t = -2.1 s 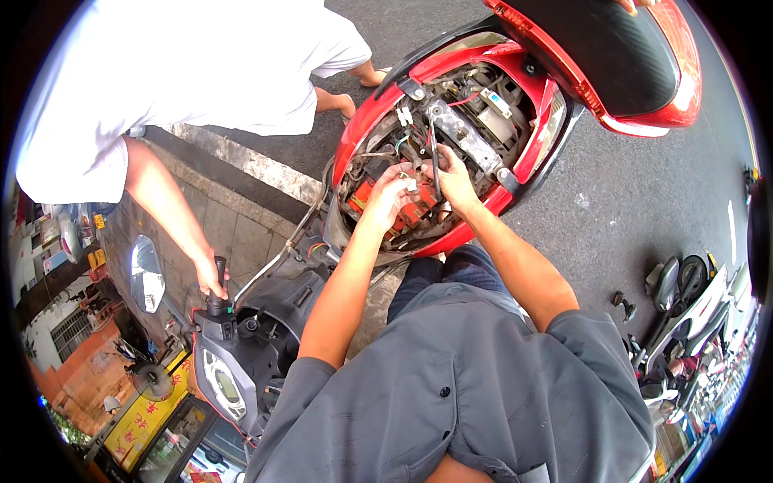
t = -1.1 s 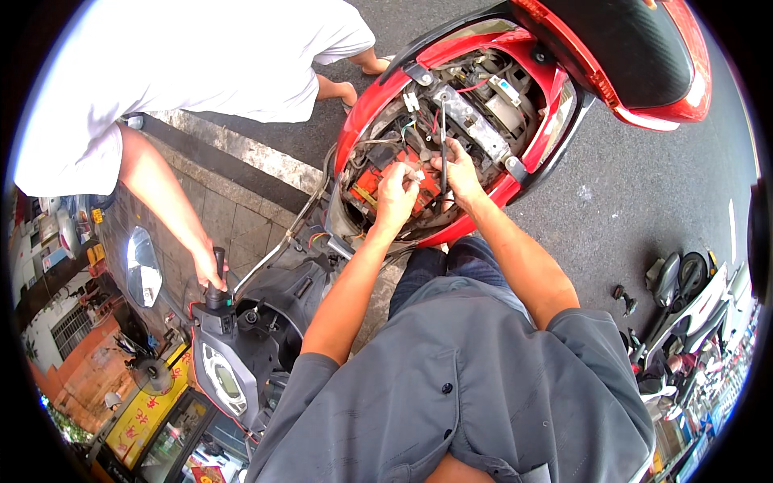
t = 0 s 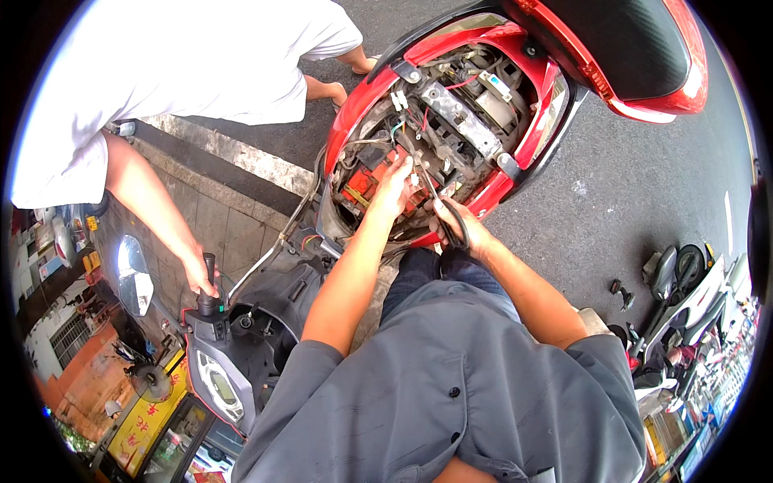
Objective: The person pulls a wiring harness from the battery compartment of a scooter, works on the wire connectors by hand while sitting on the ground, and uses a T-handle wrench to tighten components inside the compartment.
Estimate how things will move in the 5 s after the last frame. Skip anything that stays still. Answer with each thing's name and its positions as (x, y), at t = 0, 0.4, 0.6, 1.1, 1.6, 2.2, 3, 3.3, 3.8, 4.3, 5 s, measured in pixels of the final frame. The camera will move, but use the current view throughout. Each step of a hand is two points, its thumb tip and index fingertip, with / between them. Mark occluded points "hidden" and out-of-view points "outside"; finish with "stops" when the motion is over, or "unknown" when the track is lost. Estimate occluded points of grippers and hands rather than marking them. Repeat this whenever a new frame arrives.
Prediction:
black-handled scissors: (443, 210) (438, 199) (435, 197) (432, 192) (426, 191) (427, 189) (430, 180) (426, 180) (425, 177) (438, 179) (451, 178)
wiring harness with white connector: (411, 175) (409, 173) (406, 172) (405, 161) (403, 161) (404, 161) (407, 158) (404, 158) (403, 161) (394, 175) (386, 176)
left hand: (410, 157)/(418, 154) (409, 157)/(415, 150) (407, 159)/(415, 152) (406, 151)/(415, 148) (406, 157)/(414, 156) (407, 156)/(413, 159) (409, 155)/(415, 158) (407, 158)/(414, 161) (406, 159)/(410, 162) (390, 165)/(398, 163) (381, 162)/(394, 168)
right hand: (436, 200)/(428, 208) (432, 182)/(425, 198) (428, 185)/(424, 200) (422, 181)/(422, 197) (423, 180)/(411, 189) (422, 175)/(415, 191) (425, 163)/(416, 182) (422, 163)/(412, 180) (419, 159)/(414, 184) (428, 166)/(426, 180) (436, 191)/(442, 175)

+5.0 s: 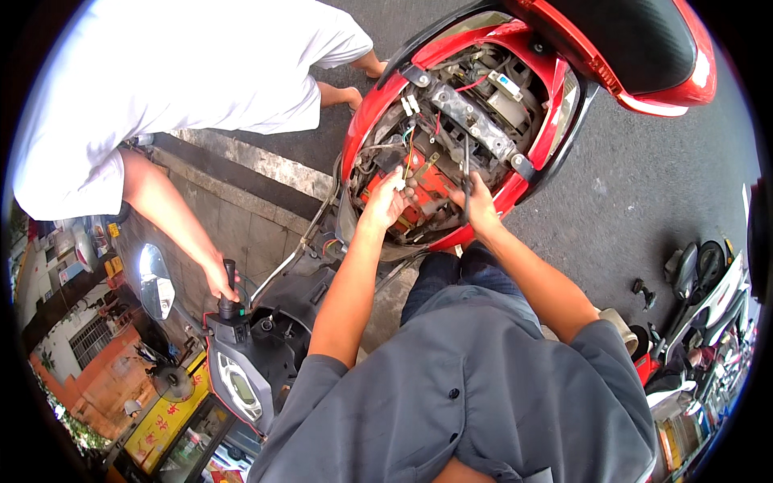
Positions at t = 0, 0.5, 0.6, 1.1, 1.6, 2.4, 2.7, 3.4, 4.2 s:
black-handled scissors: (466, 181) (556, 250) (552, 244) (503, 223) (552, 112) (534, 112) (533, 113) (516, 116) (521, 117)
wiring harness with white connector: (401, 181) (411, 184) (411, 181) (416, 178) (421, 164) (408, 130) (412, 140) (421, 139) (404, 127)
left hand: (396, 168)/(409, 173) (409, 184)/(411, 175) (414, 188)/(411, 174) (424, 189)/(421, 173) (435, 187)/(429, 163) (403, 126)/(409, 128) (406, 131)/(414, 129) (425, 136)/(424, 138) (387, 127)/(389, 125)
right hand: (451, 194)/(457, 178) (555, 257)/(562, 236) (539, 249)/(551, 233) (495, 235)/(507, 213) (552, 124)/(558, 93) (529, 127)/(532, 96) (528, 127)/(531, 97) (517, 128)/(521, 100) (522, 128)/(525, 100)

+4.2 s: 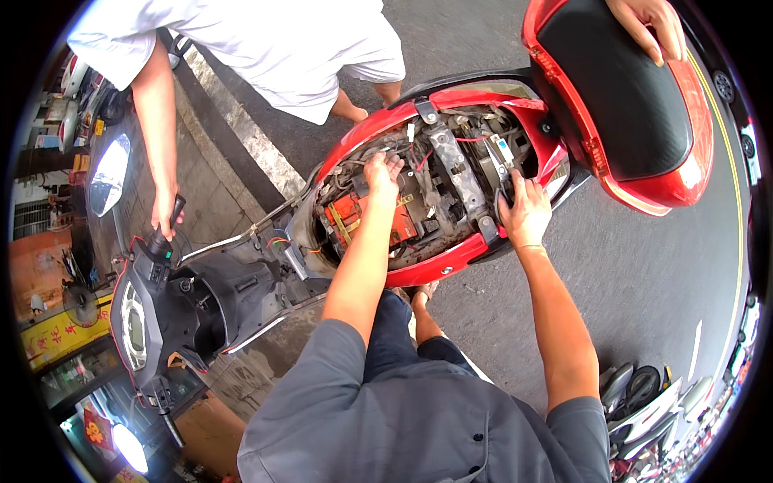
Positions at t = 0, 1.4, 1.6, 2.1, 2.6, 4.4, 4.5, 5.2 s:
wiring harness with white connector: (394, 158) (398, 171) (405, 184) (415, 183) (407, 184) hidden hidden hidden
left hand: (379, 152)/(381, 151) (398, 166)/(400, 175) (410, 186)/(409, 186) (413, 173)/(418, 186) (404, 183)/(410, 189) (290, 282)/(303, 266) (283, 279)/(300, 267) (273, 307)/(277, 306)
right hand: (502, 195)/(515, 170) (502, 202)/(513, 174) (503, 204)/(513, 175) (503, 204)/(515, 176) (500, 201)/(513, 174) (341, 224)/(359, 213) (334, 233)/(350, 220) (406, 272)/(414, 263)

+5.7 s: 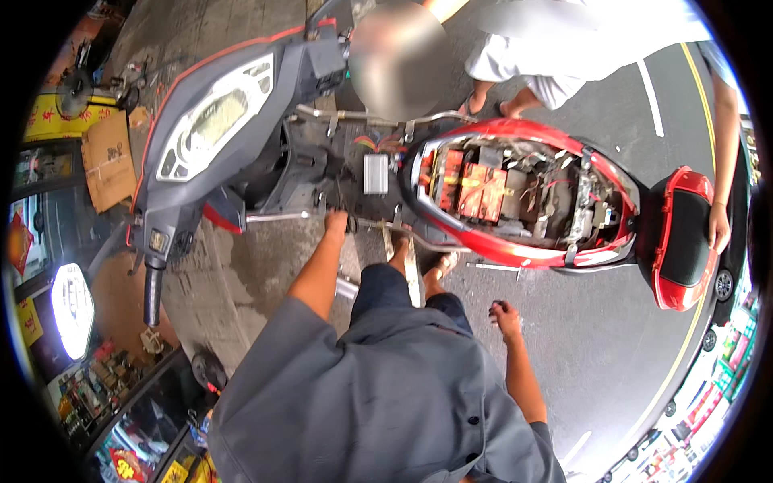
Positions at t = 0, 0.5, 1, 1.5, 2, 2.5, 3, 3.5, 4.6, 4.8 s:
black-handled scissors: (348, 220) (335, 178) stops
left hand: (346, 211)/(342, 206) (439, 217)/(449, 224) (405, 301)/(405, 290) (320, 363)/(320, 359) (307, 355)/(309, 349) (323, 333)/(320, 324) (325, 355)/(327, 350) (311, 353)/(315, 348) (145, 198)/(144, 194) (142, 201)/(140, 203)
right hand: (492, 306)/(490, 305) (457, 272)/(464, 255) (500, 324)/(507, 318) (497, 367)/(498, 364) (503, 345)/(503, 346) (520, 321)/(518, 319) (518, 323)/(516, 323) (517, 289)/(515, 289) (486, 280)/(487, 281) (469, 252)/(469, 255)

